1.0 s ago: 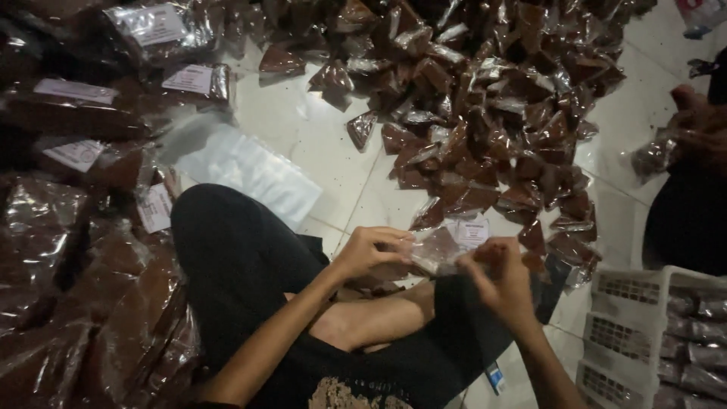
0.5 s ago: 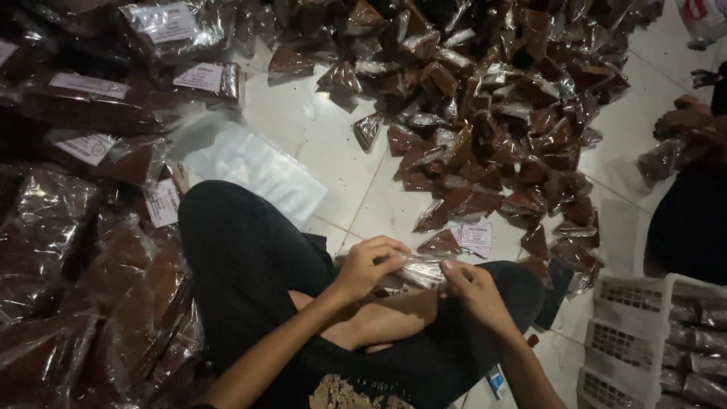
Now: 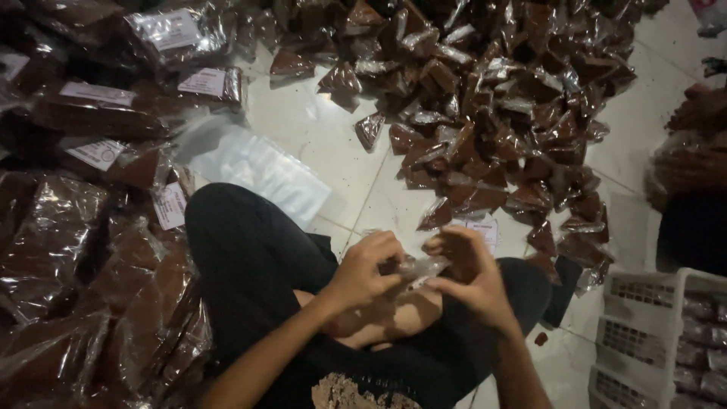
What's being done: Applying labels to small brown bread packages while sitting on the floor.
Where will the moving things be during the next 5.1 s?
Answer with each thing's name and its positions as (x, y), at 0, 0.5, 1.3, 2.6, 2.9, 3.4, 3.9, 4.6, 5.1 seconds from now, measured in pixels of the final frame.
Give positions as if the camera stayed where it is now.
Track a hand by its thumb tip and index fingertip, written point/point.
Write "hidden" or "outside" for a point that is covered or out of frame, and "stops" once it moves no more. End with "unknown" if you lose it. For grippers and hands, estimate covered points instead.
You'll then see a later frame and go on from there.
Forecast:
clear plastic bag of brown bread: (409, 274) (402, 268) (397, 269) (377, 257) (378, 263) (370, 257) (361, 255) stops
small metal stapler: hidden hidden hidden (426, 226) (413, 236) (407, 247) (409, 250) (436, 239) (415, 235)
left hand: (408, 277)/(400, 266) (404, 261)/(399, 268) (398, 275)/(398, 254) (375, 246)/(379, 244) (381, 252)/(380, 247) (386, 253)/(376, 254) (396, 263)/(387, 262) (397, 272)/(390, 255) (391, 275)/(388, 280)
right hand: (420, 286)/(432, 240) (413, 263)/(416, 248) (413, 243)/(404, 252) (432, 218)/(420, 229) (447, 234)/(404, 230) (438, 254)/(394, 241) (430, 252)/(400, 254) (471, 226)/(432, 238) (423, 227)/(414, 231)

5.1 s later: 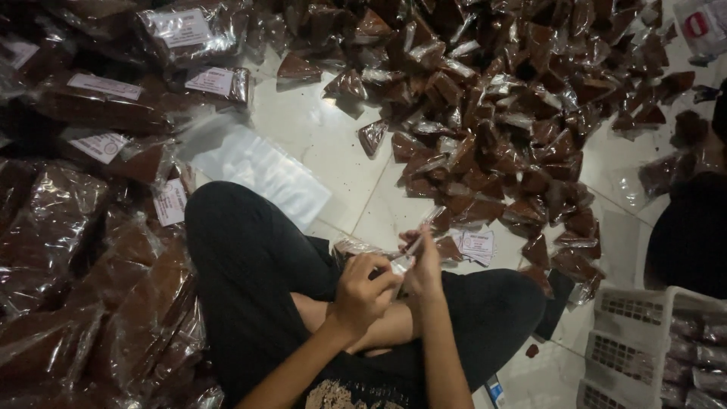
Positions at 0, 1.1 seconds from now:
clear plastic bag of brown bread: (366, 254) (225, 189)
small metal stapler: (417, 239) (396, 252)
left hand: (395, 277)/(393, 282) (186, 197)/(182, 213)
right hand: (425, 231)/(416, 234) (399, 248)/(404, 247)

